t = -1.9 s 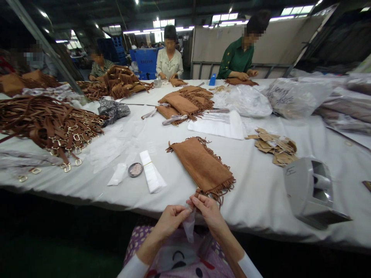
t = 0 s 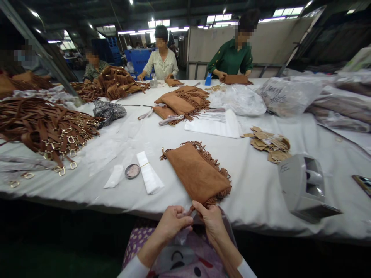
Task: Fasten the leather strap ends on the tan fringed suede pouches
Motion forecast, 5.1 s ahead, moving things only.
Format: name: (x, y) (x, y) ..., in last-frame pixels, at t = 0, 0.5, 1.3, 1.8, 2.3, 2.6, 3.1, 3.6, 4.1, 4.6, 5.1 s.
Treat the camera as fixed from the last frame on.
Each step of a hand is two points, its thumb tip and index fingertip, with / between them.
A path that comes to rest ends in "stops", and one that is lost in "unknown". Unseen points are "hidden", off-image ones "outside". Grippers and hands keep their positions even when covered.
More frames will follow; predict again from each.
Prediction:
small translucent plastic sleeve: (185, 225) (186, 221) (189, 215) (192, 213) (188, 219) (187, 223) (190, 214) (191, 212) (191, 212) (185, 218) (186, 223)
left hand: (195, 218)/(188, 218) (196, 205)/(194, 212) (189, 203)/(189, 205) (191, 215)/(195, 208) (187, 217)/(186, 215) (183, 228)/(180, 230) (195, 208)/(194, 204) (191, 211)/(193, 209) (188, 217)/(192, 213) (187, 201)/(195, 218) (195, 207)/(198, 220)
right hand: (194, 200)/(197, 207) (193, 200)/(196, 207) (192, 205)/(194, 214) (193, 207)/(194, 212) (193, 204)/(195, 212) (191, 205)/(195, 213) (192, 205)/(196, 214) (197, 201)/(195, 208) (195, 201)/(193, 209) (191, 206)/(195, 214) (192, 206)/(199, 218)

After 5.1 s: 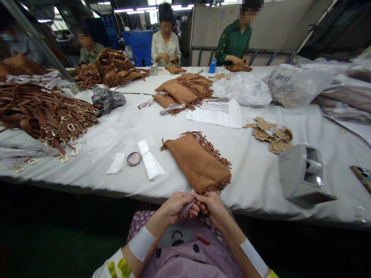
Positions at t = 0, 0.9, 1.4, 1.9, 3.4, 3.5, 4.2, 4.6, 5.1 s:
tan fringed suede pouch: (197, 162) (197, 163) (197, 163) (195, 163) (193, 169) (194, 169) (195, 165) stops
piece of clear tape: hidden hidden hidden hidden (314, 214) (302, 218) (188, 201) (189, 199) hidden
left hand: (196, 192)/(198, 204) (194, 196)/(195, 207) (191, 201)/(195, 211) (195, 196)/(194, 207) (193, 203)/(190, 212) (194, 203)/(189, 212) (188, 203)/(188, 208) (189, 203)/(188, 208) (189, 194)/(188, 206)
right hand: (193, 192)/(199, 202) (194, 194)/(198, 199) (191, 196)/(195, 200) (192, 196)/(196, 200) (314, 212)/(313, 219) (301, 212)/(299, 218) (191, 200)/(191, 209) (191, 199)/(192, 208) (192, 202)/(191, 208)

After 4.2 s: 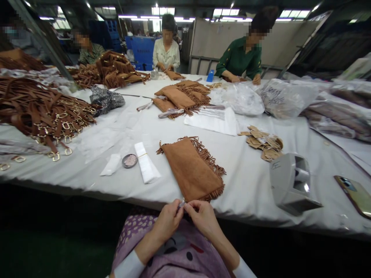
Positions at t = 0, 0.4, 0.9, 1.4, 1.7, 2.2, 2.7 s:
small translucent plastic sleeve: (181, 206) (181, 205) (183, 208) (183, 208) (184, 206) (181, 200) (183, 193)
left hand: (183, 207)/(182, 212) (183, 207)/(183, 212) (184, 197)/(183, 210) (188, 201)/(184, 206) (187, 201)/(185, 207) (188, 200)/(184, 195) (187, 189)/(186, 191)
right hand: (186, 204)/(186, 213) (186, 203)/(187, 212) (187, 206)/(185, 213) (188, 207)/(193, 206) (187, 206)/(191, 209) (188, 207)/(191, 196) (198, 187)/(194, 179)

